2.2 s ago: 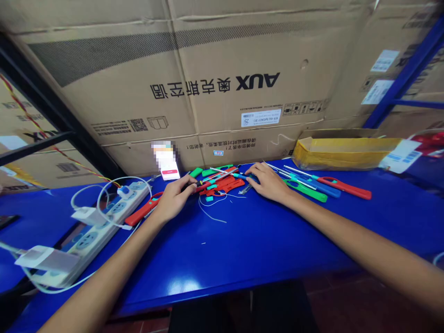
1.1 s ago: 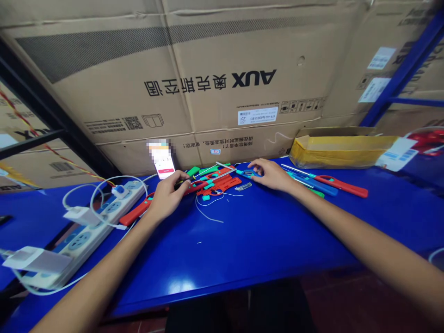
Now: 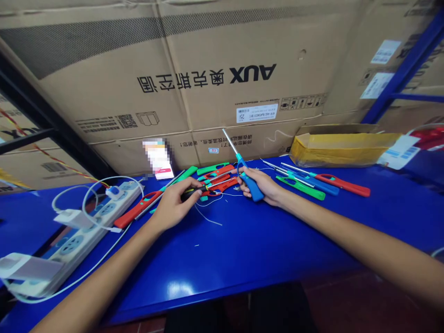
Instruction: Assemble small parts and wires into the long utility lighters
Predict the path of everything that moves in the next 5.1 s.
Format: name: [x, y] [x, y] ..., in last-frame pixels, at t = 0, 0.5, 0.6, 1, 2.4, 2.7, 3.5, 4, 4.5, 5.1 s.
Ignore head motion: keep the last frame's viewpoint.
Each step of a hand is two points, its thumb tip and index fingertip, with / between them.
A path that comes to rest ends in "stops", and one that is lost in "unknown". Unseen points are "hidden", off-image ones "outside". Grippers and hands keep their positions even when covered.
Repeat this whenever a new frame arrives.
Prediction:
black and yellow screwdriver: [198, 190] [205, 192] [202, 195] [210, 199] [206, 198] [206, 196] [220, 204] [225, 205] [224, 204] [222, 203]
left hand: [202, 190]/[201, 190] [206, 194]/[205, 194] [205, 195]/[205, 194] [210, 202]/[211, 202] [207, 201]/[209, 199] [206, 199]/[208, 196] [219, 208]/[219, 206] [223, 211]/[226, 207] [222, 211]/[222, 204] [219, 208]/[223, 204]
right hand: [240, 167]/[237, 172] [240, 171]/[243, 167] [240, 171]/[246, 167] [240, 170]/[239, 164] [234, 183]/[234, 171] [234, 185]/[233, 172] [246, 160]/[237, 160] [247, 160]/[238, 162] [248, 160]/[239, 162] [245, 164]/[238, 164]

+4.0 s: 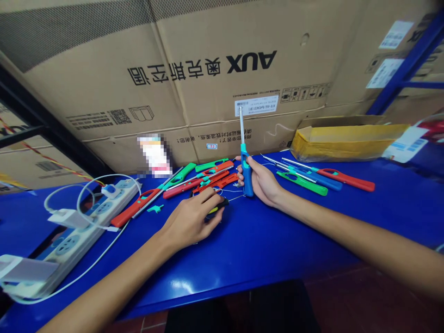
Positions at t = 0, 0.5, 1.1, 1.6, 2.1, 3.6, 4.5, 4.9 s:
blue utility lighter: [246, 164] [246, 164] [244, 164] [245, 163] [231, 151] [231, 159] stops
black and yellow screwdriver: [223, 203] [223, 201] [221, 200] [220, 201] [205, 189] [208, 197] stops
left hand: [221, 209]/[225, 204] [221, 208]/[221, 201] [218, 205]/[222, 201] [223, 206]/[221, 198] [208, 192]/[207, 187] [210, 201]/[208, 193] [207, 190]/[203, 202] [208, 198]/[206, 195]
right hand: [246, 155]/[237, 158] [247, 156]/[238, 157] [244, 160]/[237, 160] [245, 160]/[238, 157] [231, 145]/[226, 148] [230, 155]/[225, 154] stops

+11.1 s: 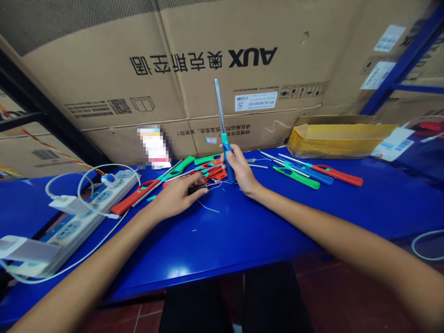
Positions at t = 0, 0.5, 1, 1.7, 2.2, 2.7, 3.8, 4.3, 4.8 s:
black and yellow screwdriver: [203, 186] [202, 186] [202, 185] [205, 178] [223, 185] [221, 185] [214, 176] [216, 180] [217, 183]
left hand: [207, 190]/[204, 189] [207, 189]/[203, 188] [207, 188]/[204, 187] [208, 187]/[209, 186] [223, 185]/[228, 184] [223, 187]/[224, 188] [223, 177]/[219, 184] [229, 186]/[225, 186] [228, 186]/[225, 186]
right hand: [225, 151]/[220, 149] [225, 150]/[220, 148] [225, 150]/[220, 148] [233, 143]/[224, 148] [236, 142]/[227, 147] [230, 145]/[222, 148] stops

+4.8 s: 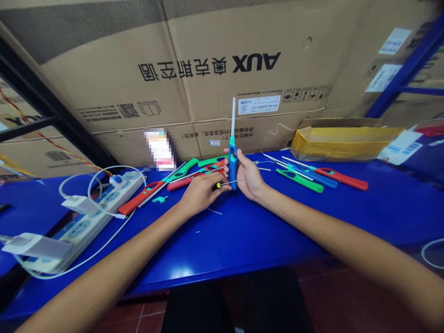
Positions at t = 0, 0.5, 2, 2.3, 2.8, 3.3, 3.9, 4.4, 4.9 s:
blue utility lighter: [233, 154] [234, 153] [246, 151] [243, 151] [241, 152] [240, 153] [238, 154] [239, 155] [235, 157]
left hand: [232, 188]/[229, 188] [231, 189]/[230, 187] [221, 181]/[224, 181] [222, 189]/[227, 188] [223, 191]/[227, 192] [222, 192]/[228, 189] [225, 194]/[230, 193] stops
right hand: [236, 146]/[227, 151] [236, 145]/[226, 149] [249, 137]/[237, 145] [246, 138]/[235, 146] [244, 140]/[233, 147] [241, 142]/[233, 148] [242, 142]/[232, 151] [242, 141]/[232, 150] [237, 140]/[228, 153]

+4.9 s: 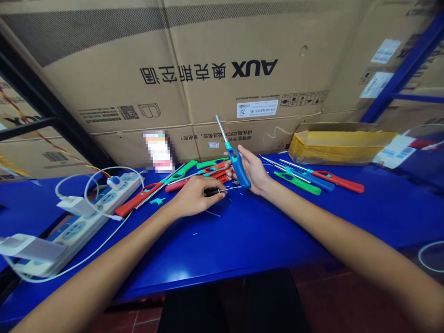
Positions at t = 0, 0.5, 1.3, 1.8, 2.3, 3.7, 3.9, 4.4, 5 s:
right hand: [236, 142]/[226, 155] [230, 149]/[229, 163] [230, 152]/[229, 157] [231, 152]/[229, 156] [231, 155]/[230, 158] [230, 154]/[230, 155] [232, 154]/[232, 155] [232, 154]/[233, 152] [236, 151]/[232, 151]

